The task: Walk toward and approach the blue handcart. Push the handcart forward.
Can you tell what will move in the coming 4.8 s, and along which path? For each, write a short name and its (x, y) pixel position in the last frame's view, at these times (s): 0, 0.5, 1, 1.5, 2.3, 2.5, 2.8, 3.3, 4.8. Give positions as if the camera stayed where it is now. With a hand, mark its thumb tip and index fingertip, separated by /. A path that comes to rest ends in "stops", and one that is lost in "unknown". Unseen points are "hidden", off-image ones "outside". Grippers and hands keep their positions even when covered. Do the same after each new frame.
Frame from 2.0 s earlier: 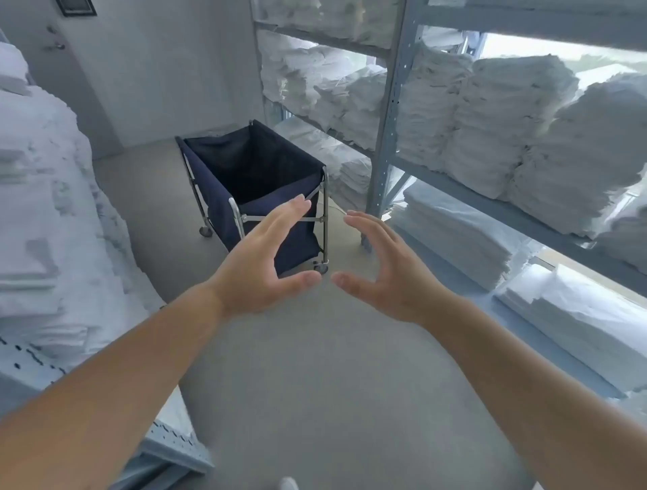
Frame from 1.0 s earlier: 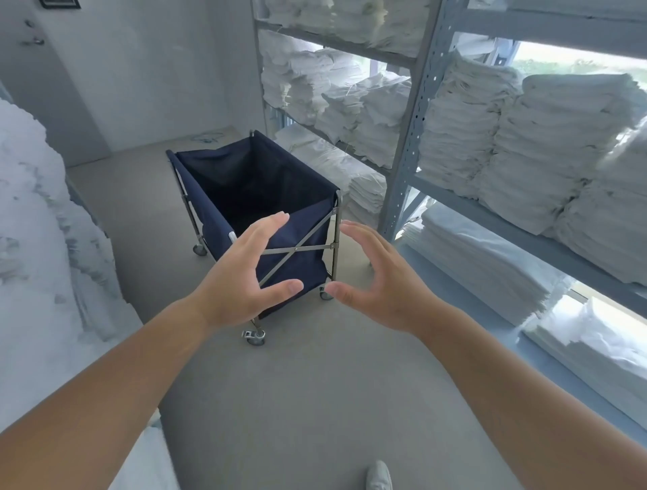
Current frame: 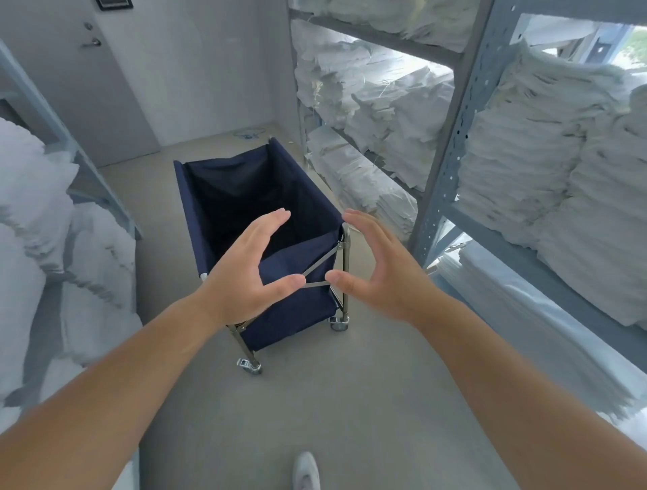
navy blue fabric handcart: (263, 240) (263, 240) (263, 240) (263, 240) (260, 234) (259, 234) (258, 235) (258, 223) (245, 181)
left hand: (305, 273)/(293, 209) (270, 193)/(258, 154) (276, 183)/(261, 156) (283, 240)/(265, 228) (244, 256)/(229, 248) (242, 257)/(229, 246) (231, 252)/(214, 239) (232, 230)/(216, 219) (216, 171)/(207, 160)
right hand: (327, 269)/(343, 209) (280, 192)/(288, 156) (282, 177)/(285, 152) (298, 226)/(300, 213) (307, 229)/(312, 223) (308, 226)/(311, 218) (307, 219)/(313, 212) (303, 205)/(308, 199) (275, 163)/(275, 154)

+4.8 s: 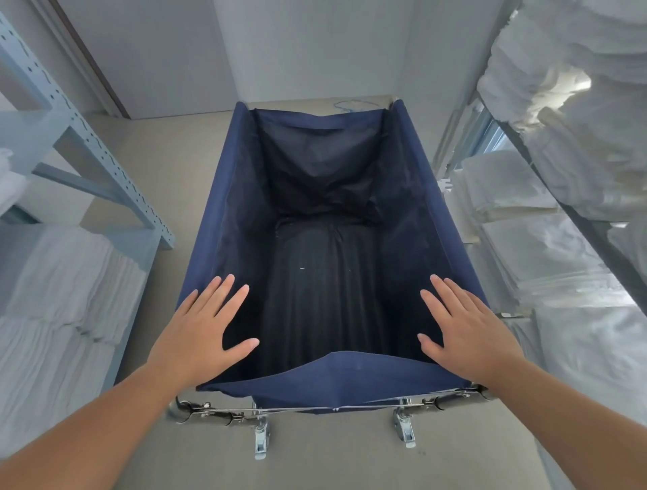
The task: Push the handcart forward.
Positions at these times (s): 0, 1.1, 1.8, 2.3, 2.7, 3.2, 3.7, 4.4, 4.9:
navy blue fabric handcart: (328, 261) (340, 150) (345, 104) (346, 69) (353, 56) (365, 40) (374, 28) (384, 13) (392, 10)
left hand: (253, 336)/(242, 285) (288, 182)/(279, 151) (305, 119)/(294, 101) (312, 82)/(306, 67) (321, 65)/(316, 51) (335, 52)/(331, 31) (348, 36)/(342, 22) (362, 19)/(357, 7) (370, 16)/(363, 8)
right hand: (423, 337)/(429, 296) (400, 187)/(406, 166) (393, 124)/(397, 106) (388, 89)/(394, 76) (391, 72)/(398, 59) (397, 51)/(406, 38) (405, 37)/(411, 24) (413, 22)/(420, 13) (422, 17)/(426, 12)

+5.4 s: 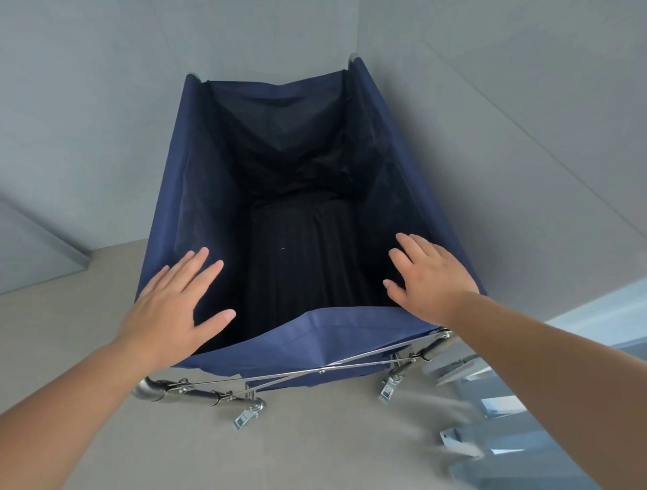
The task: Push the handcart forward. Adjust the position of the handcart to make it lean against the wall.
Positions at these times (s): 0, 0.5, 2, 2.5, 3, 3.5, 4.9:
navy blue fabric handcart: (299, 232) (305, 227) (319, 227) (318, 228) (319, 228) (320, 228) (331, 178)
left hand: (227, 311)/(217, 263) (241, 315)/(228, 265) (279, 301)/(256, 251) (310, 315)/(294, 263) (349, 300)/(333, 245) (399, 273)/(383, 222) (463, 198)/(477, 181)
right hand: (390, 282)/(398, 255) (404, 270)/(412, 243) (428, 264)/(434, 231) (428, 263)/(432, 226) (431, 260)/(437, 222) (438, 260)/(446, 222) (487, 268)/(488, 227)

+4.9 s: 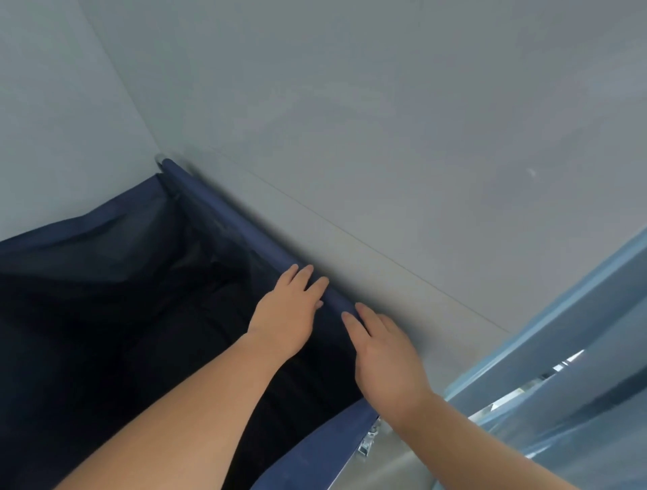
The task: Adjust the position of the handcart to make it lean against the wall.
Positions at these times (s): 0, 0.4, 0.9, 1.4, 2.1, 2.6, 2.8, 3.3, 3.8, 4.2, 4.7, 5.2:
navy blue fabric handcart: (162, 338) (158, 346) (160, 343) (164, 340) (163, 337) (162, 335) (160, 336) (157, 373) stops
left hand: (317, 299)/(323, 273) (314, 304)/(321, 274) (313, 306)/(320, 275) (311, 306)/(318, 275) (311, 299)/(316, 269) (309, 295)/(314, 266) (311, 298)/(316, 265) (289, 354)/(274, 300) outside/(140, 437) outside/(25, 487) outside outside
right hand: (374, 368)/(354, 323) (367, 379)/(349, 331) (362, 386)/(347, 336) (362, 382)/(346, 333) (359, 368)/(343, 324) (358, 363)/(341, 319) (352, 356)/(340, 319) (299, 380)/(306, 332) (288, 382)/(286, 325) (239, 410)/(234, 348) outside/(176, 408) (275, 430)/(272, 357)

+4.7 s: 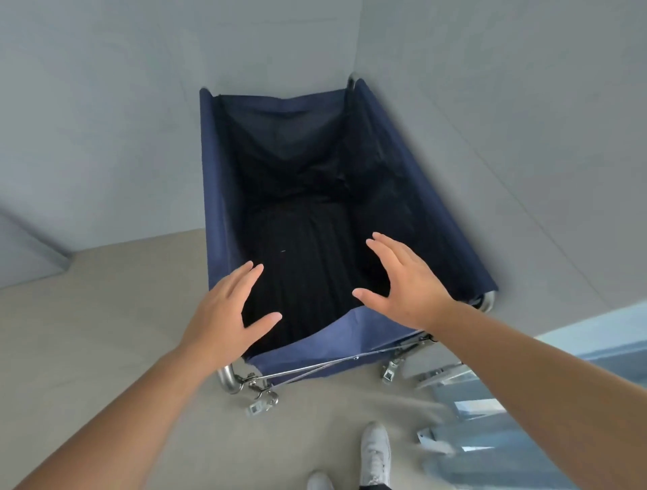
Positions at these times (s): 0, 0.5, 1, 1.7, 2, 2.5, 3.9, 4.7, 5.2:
left hand: (275, 313)/(258, 266) (289, 323)/(276, 279) (292, 328)/(277, 282) (293, 330)/(277, 284) (294, 329)/(277, 283) (295, 329)/(276, 285) (295, 329)/(278, 282) (298, 330)/(283, 280) (298, 330)/(283, 280)
right hand: (357, 289)/(370, 239) (396, 290)/(408, 252) (425, 293)/(431, 260) (427, 295)/(435, 263) (428, 293)/(437, 262) (429, 292)/(437, 262) (426, 292)/(434, 261) (424, 295)/(428, 259) (422, 292)/(428, 255)

